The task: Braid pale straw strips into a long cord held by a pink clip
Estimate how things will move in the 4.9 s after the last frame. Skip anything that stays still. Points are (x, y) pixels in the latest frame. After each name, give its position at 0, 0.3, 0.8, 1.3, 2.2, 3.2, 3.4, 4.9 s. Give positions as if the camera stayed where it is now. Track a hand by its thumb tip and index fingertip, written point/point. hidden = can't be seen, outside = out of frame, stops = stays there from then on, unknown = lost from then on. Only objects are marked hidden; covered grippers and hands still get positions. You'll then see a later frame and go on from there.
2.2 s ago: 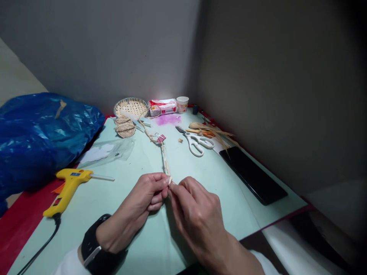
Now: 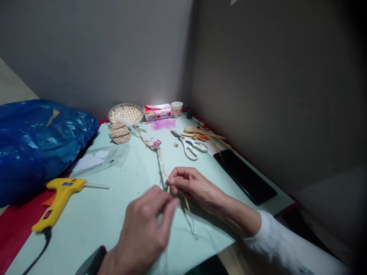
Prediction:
left hand: (171, 199)/(171, 207) (174, 184)/(172, 192) (173, 183)/(167, 189) (174, 185)/(165, 194) stops
right hand: (167, 181)/(172, 186) (169, 180)/(171, 186) (175, 187)/(174, 189) (176, 199)/(174, 210) (174, 191)/(172, 192) (165, 201)/(169, 196) (172, 196)/(170, 187) (161, 167)/(158, 172)

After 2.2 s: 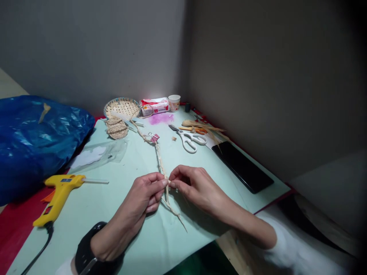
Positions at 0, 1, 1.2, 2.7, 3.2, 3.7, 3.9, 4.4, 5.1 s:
braided pale straw cord: (161, 167) (160, 162) (160, 163) (160, 162) (160, 163) (160, 165) (160, 165) (155, 152) (156, 152)
bunch of pale straw husks: (202, 127) (202, 127) (202, 127) (202, 127) (198, 124) (198, 120) (185, 159) (172, 173) (177, 180)
right hand: (173, 183)/(171, 185) (164, 193)/(168, 188) (170, 188)/(168, 180) (159, 161)/(156, 166) (193, 122)/(195, 118) (193, 115)/(192, 122) (178, 150)/(182, 154) (172, 177)/(174, 174) (167, 172)/(173, 177)

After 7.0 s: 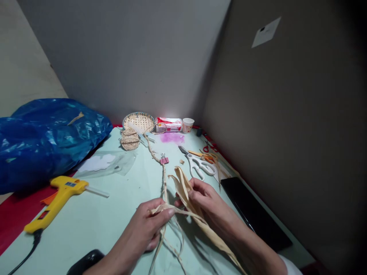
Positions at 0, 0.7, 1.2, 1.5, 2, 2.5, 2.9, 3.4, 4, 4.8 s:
braided pale straw cord: (165, 187) (164, 187) (163, 184) (163, 185) (162, 179) (162, 183) (162, 184) (163, 184) (165, 186) (166, 187)
bunch of pale straw husks: (194, 208) (203, 208) (190, 212) (193, 203) (180, 220) (207, 182) (224, 158) (227, 160) stops
wide pale husk strip: hidden hidden hidden hidden (180, 227) (171, 218) (171, 220) (174, 219) (179, 233) (183, 237)
right hand: (185, 195)/(190, 196) (191, 188)/(191, 189) (179, 200)/(186, 202) (186, 192)/(190, 195) (174, 215)/(181, 217) unknown

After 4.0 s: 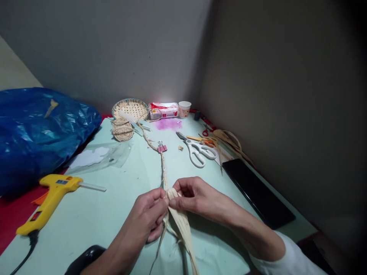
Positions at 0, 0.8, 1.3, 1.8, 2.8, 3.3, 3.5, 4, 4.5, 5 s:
wide pale husk strip: (182, 223) (186, 225) (188, 225) (190, 226) (190, 228) (240, 263) (237, 207) (233, 135) (224, 149) (224, 149)
narrow pale straw strip: hidden hidden hidden hidden hidden (187, 226) (179, 219) (175, 219) (177, 226) (185, 224)
right hand: (167, 208)/(176, 203) (171, 201)/(175, 203) (170, 200)/(175, 203) (171, 198)/(172, 202) (175, 190)/(177, 194) (238, 236)/(228, 236) unknown

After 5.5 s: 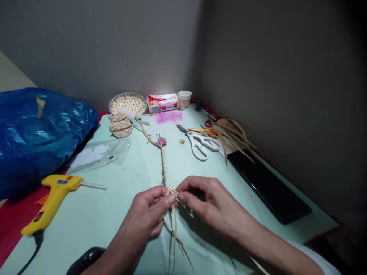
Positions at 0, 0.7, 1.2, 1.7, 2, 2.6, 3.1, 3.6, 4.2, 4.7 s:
narrow pale straw strip: (179, 198) (174, 194) (174, 194) hidden hidden hidden hidden (162, 222) (154, 238) hidden
left hand: (179, 193)/(172, 206) (174, 193)/(171, 207) (180, 194)/(173, 212) (178, 197)/(174, 216) (180, 202)/(174, 216) (180, 204)/(182, 211) (177, 198)/(179, 206) (176, 197)/(177, 198) (173, 198)/(167, 198) (166, 197)/(162, 195)
right hand: (178, 194)/(176, 202) (179, 192)/(176, 200) (180, 196)/(183, 208) (181, 199)/(183, 210) (182, 210)/(175, 207) (188, 221)/(174, 215) (179, 221)/(172, 215) (173, 206)/(170, 198) (176, 202)/(174, 212) (166, 197)/(164, 209)

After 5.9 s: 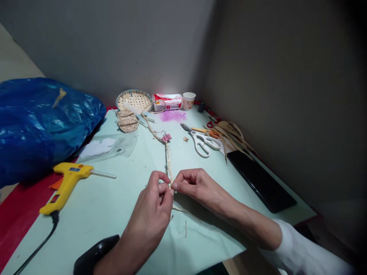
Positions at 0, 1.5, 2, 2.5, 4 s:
narrow pale straw strip: hidden (166, 222) (145, 243) (149, 250) hidden
left hand: (172, 186)/(169, 185) (179, 181)/(177, 185) (182, 190)/(178, 193) (183, 187)/(175, 199) (176, 193)/(173, 207)
right hand: (174, 187)/(176, 194) (181, 184)/(183, 187) (184, 189)/(182, 195) (191, 195)/(186, 201) (181, 186)/(188, 205)

